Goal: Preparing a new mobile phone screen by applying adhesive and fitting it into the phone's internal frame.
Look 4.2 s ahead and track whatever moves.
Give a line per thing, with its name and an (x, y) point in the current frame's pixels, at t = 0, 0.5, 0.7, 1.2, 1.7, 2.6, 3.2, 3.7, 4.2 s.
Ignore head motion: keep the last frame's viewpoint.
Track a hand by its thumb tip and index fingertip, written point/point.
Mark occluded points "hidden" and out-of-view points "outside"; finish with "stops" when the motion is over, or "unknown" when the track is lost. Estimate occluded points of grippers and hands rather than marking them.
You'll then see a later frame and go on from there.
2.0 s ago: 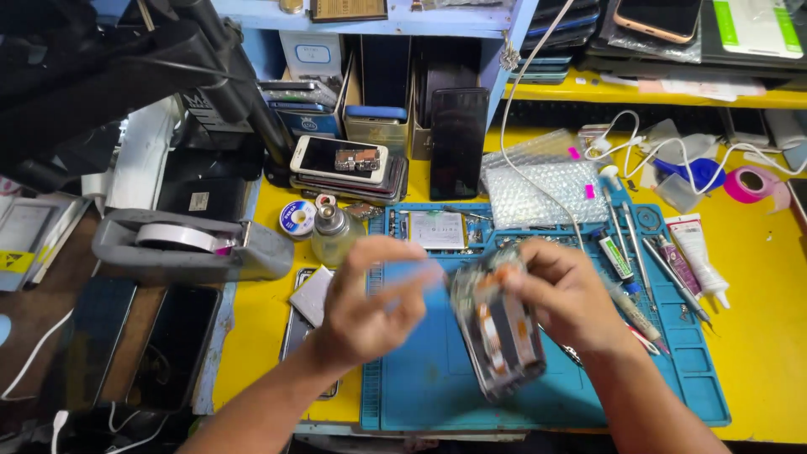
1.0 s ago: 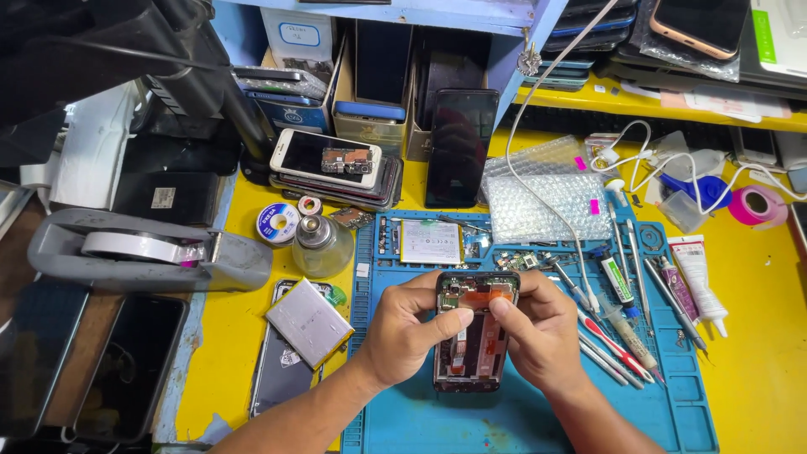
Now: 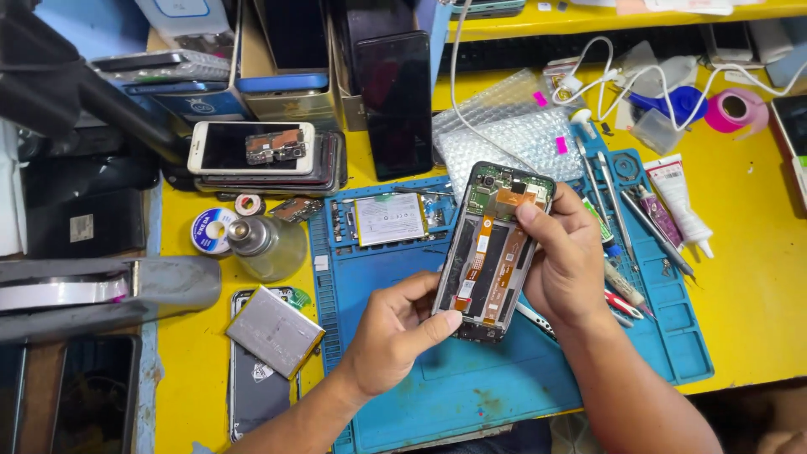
opened smartphone with exposed circuit board: (493, 252) (488, 260) (489, 260) (487, 259) (486, 259) (473, 275) (465, 280) (460, 281) (452, 280)
left hand: (459, 315)/(470, 289) (462, 310)/(474, 301) (462, 310)/(471, 305) (459, 308)/(472, 301) (459, 307)/(469, 305) (455, 301)/(449, 321) (448, 296)/(456, 271) (434, 284)/(440, 277) (425, 277)/(431, 278)
right hand: (524, 208)/(524, 196) (514, 219)/(518, 211) (514, 220)/(519, 211) (513, 219)/(517, 212) (510, 221)/(514, 211) (494, 236)/(500, 225) (484, 243)/(489, 234) (478, 249)/(487, 242) (477, 249)/(483, 239)

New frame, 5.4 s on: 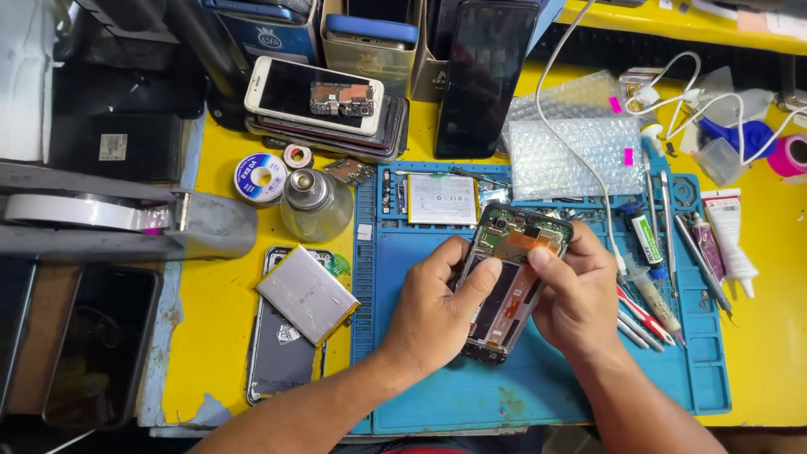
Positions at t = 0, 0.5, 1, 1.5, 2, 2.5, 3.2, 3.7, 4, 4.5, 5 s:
opened smartphone with exposed circuit board: (507, 282) (462, 250) (483, 262) (484, 272) (489, 286) (489, 290) (490, 283) (202, 424) (218, 435) (246, 410) (241, 410)
silver phone battery with green tab: (308, 295) (308, 295) (308, 295) (308, 295) (308, 295) (308, 295) (308, 295) (299, 300) (301, 304) (302, 306) (437, 332)
left hand: (493, 263)/(481, 280) (449, 228)/(462, 211) (470, 243)/(482, 236) (472, 258)/(483, 240) (480, 264)/(491, 253) (481, 266)/(487, 274) (471, 268)/(468, 284) (162, 417)/(192, 381) (187, 427)/(205, 426) (217, 408)/(242, 385) (211, 407)/(228, 377)
right hand: (536, 251)/(542, 244) (488, 430)/(527, 404) outside (535, 242)/(506, 219) (523, 252)/(501, 242) (524, 254)/(503, 239) (564, 239)/(511, 217) (328, 363)/(270, 308) (327, 343)/(232, 305) (322, 356)/(230, 307) (454, 332)/(446, 341)

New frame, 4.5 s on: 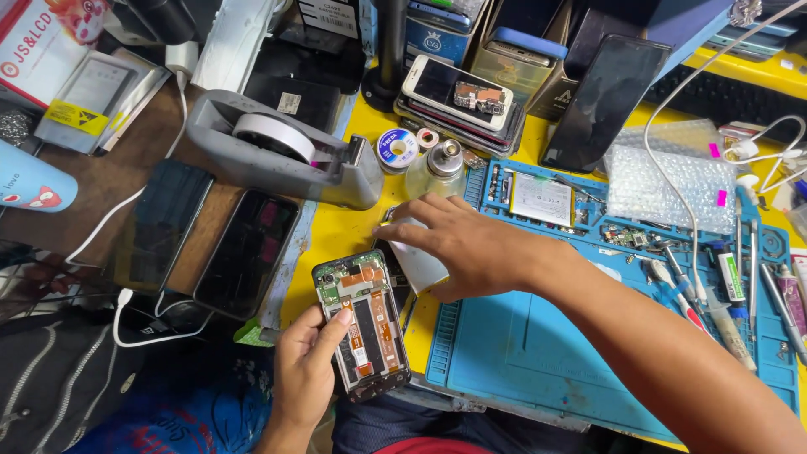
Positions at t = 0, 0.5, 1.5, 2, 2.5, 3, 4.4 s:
opened smartphone with exposed circuit board: (362, 325) (350, 329) (421, 348) (328, 301) (314, 301) (311, 309) (320, 295)
silver phone battery with green tab: (419, 255) (532, 303) (507, 311) stops
red and white toothbrush: (688, 310) (688, 310) (688, 319) (747, 358) (554, 315) (559, 297) (584, 351)
left hand: (344, 315)/(359, 306) (331, 317)/(341, 301) (411, 346)/(404, 323) (320, 310)/(305, 271) (305, 309)/(287, 280) (295, 314)/(277, 304) (310, 302)/(296, 273)
right hand: (433, 297)/(375, 234) (556, 300)/(540, 312) (712, 356)/(718, 342) (734, 354)/(695, 344) (509, 319)/(502, 295) (518, 297)/(512, 277) (541, 330)/(534, 306)

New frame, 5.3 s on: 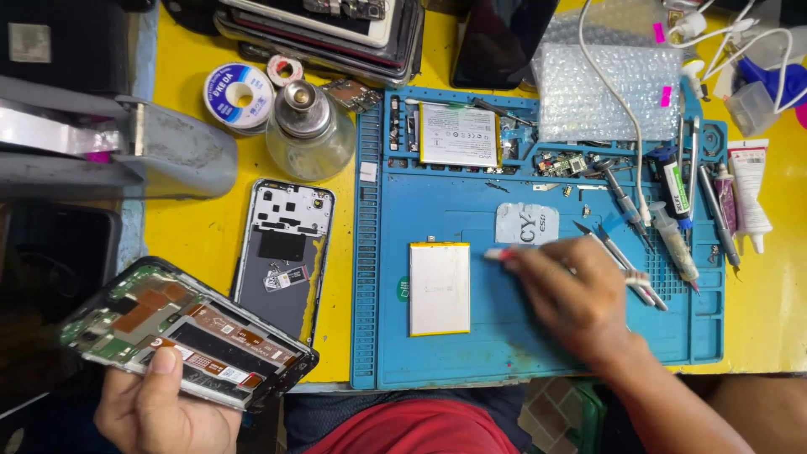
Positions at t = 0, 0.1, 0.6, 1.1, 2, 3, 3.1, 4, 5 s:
opened smartphone with exposed circuit board: (189, 335) (192, 336) (217, 372) (380, 374) (440, 350) (463, 339) (461, 338) (465, 353) (499, 367)
silver phone battery with green tab: (439, 289) (439, 289) (455, 293) (513, 269) (525, 336) (472, 361) (470, 360) (474, 375) (507, 389)
red and white toothbrush: (567, 266) (577, 234) (580, 228) stops
left hand: (171, 357)/(141, 308) (174, 357)/(147, 302) (188, 390)/(181, 330) (355, 364)/(372, 353) (423, 349)/(434, 316) (458, 373)/(457, 339) (456, 368)/(456, 336) (459, 379)/(461, 346) (486, 380)/(486, 341)
right hand: (510, 265)/(511, 249) (528, 245)/(536, 225) (447, 341)/(465, 284) (549, 254)/(507, 247) (556, 337)/(544, 311) (500, 358)/(489, 329) (499, 356)/(489, 327) (502, 375)/(504, 346) (546, 407)/(569, 370)

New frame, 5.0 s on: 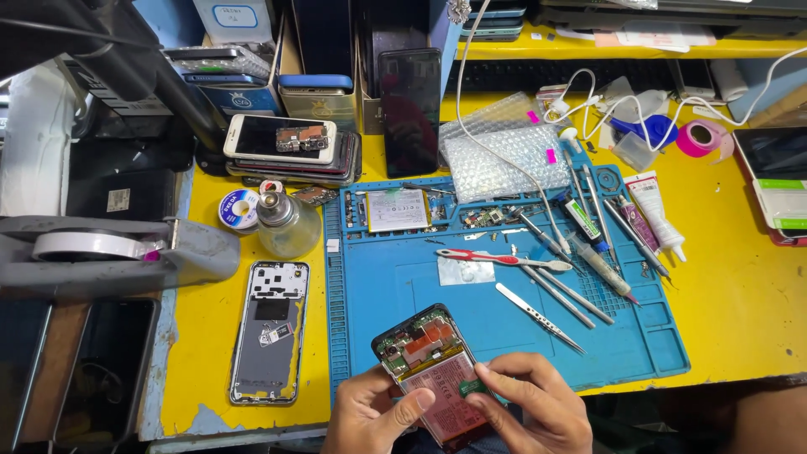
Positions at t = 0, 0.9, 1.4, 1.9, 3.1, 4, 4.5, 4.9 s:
opened smartphone with exposed circuit board: (435, 376) (435, 379) (434, 385) (451, 399) (486, 406) (471, 416) (460, 410) (423, 377)
silver phone battery with green tab: (448, 396) (447, 397) (446, 403) (453, 420) hidden (464, 440) (455, 439) (427, 396)
left hand: (428, 390)/(434, 363) (429, 391)/(436, 368) (429, 395)/(437, 365) (445, 409)/(459, 380) (474, 421)/(479, 400) (461, 410)/(475, 391) (450, 400)/(467, 378) (410, 362)/(423, 345)
right hand: (473, 402)/(479, 363) (469, 398)/(478, 363) (467, 404)/(479, 373) (464, 399)/(458, 376) (491, 408)/(480, 398) (478, 407)/(475, 404) (465, 395)/(464, 390) (454, 390)/(449, 368)

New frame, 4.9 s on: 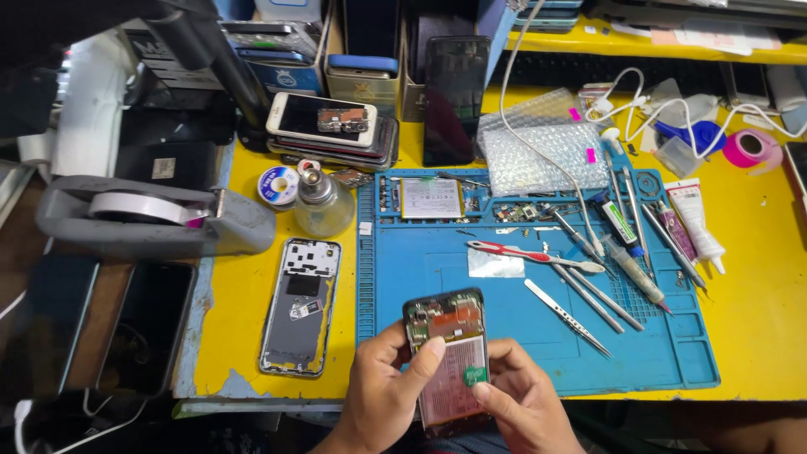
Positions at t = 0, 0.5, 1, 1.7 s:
opened smartphone with exposed circuit board: (449, 362) (447, 379) (431, 382) (478, 374)
left hand: (440, 345)/(452, 330) (430, 373)/(482, 307) (434, 359)/(443, 293) (459, 378)/(449, 330)
right hand: (478, 377)/(472, 356) (445, 408)/(449, 418) (435, 419)/(423, 417) (502, 389)/(505, 362)

